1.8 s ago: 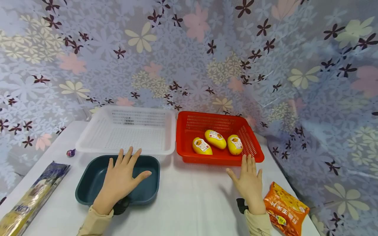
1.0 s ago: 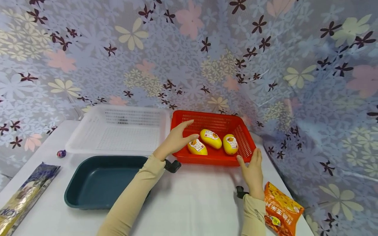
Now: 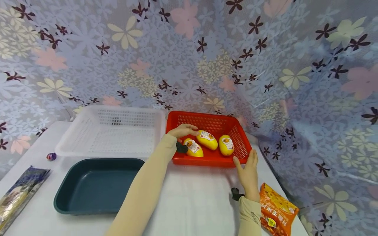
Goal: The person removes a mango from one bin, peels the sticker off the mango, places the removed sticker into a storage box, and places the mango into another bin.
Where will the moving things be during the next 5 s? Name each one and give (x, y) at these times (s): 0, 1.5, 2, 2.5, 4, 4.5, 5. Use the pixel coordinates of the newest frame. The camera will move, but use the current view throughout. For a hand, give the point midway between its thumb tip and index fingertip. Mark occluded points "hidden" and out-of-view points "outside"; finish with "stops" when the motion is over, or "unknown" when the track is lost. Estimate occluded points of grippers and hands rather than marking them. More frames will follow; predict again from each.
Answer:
yellow mango: (194, 148) (198, 152) (197, 143) (199, 137) (187, 184) (184, 189) (182, 187)
white fruit sticker: (193, 146) (198, 150) (197, 138) (197, 133) (185, 182) (182, 186) (180, 185)
left hand: (203, 131) (202, 151) (204, 141) (205, 136) (192, 182) (189, 186) (187, 185)

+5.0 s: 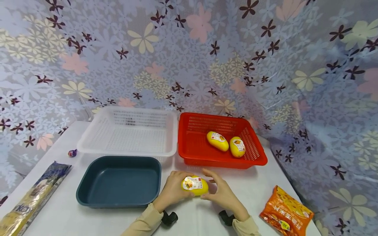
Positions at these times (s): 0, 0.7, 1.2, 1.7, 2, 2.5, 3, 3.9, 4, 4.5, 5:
white fruit sticker: (193, 184) (197, 184) (197, 184) (178, 177) (166, 172) (143, 173) stops
right hand: (206, 181) (199, 184) stops

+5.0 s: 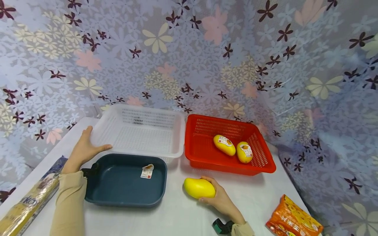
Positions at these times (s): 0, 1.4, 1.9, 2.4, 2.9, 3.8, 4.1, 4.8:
yellow mango: (200, 189) (168, 135) (157, 124) (150, 139) (150, 147) (152, 145) stops
right hand: (204, 186) (174, 133) (162, 122) (154, 135) (158, 135) (176, 141) (192, 155) (250, 149)

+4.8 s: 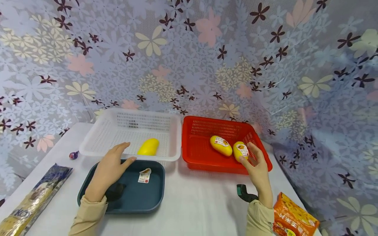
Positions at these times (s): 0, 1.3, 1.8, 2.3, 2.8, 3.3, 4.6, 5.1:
yellow mango: (221, 146) (221, 146) (221, 146) (221, 146) (221, 146) (221, 146) (231, 141) (229, 152)
white fruit sticker: (221, 142) (221, 142) (221, 142) (221, 142) (221, 142) (222, 143) (229, 137) (226, 149)
left hand: (138, 150) (226, 148) (236, 124) (232, 127) (233, 133) (232, 139) (236, 141) (235, 152)
right hand: (247, 149) (263, 158) stops

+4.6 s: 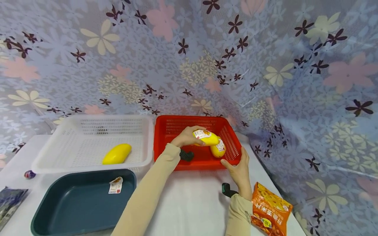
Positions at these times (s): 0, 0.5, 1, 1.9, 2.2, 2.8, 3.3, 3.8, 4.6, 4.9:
yellow mango: (206, 138) (202, 150) (184, 178) (175, 190) stops
white fruit sticker: (203, 134) (198, 148) (180, 177) (172, 188) stops
left hand: (210, 137) (206, 150) (190, 176) (180, 188) (179, 189) (176, 189) (175, 184) (171, 185) (175, 178) (175, 182)
right hand: (236, 152) (236, 152) (237, 152) (205, 159) (188, 181) (179, 187) stops

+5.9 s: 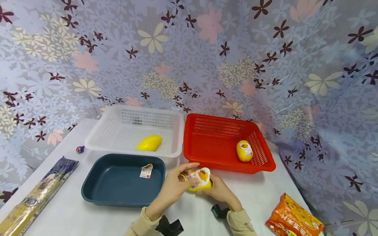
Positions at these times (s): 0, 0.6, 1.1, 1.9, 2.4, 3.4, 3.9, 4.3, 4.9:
white fruit sticker: (199, 177) (154, 165) (134, 159) (129, 168) stops
left hand: (204, 172) (161, 158) (138, 155) (138, 166) (135, 168) (132, 171) (124, 160) (101, 146) (90, 138)

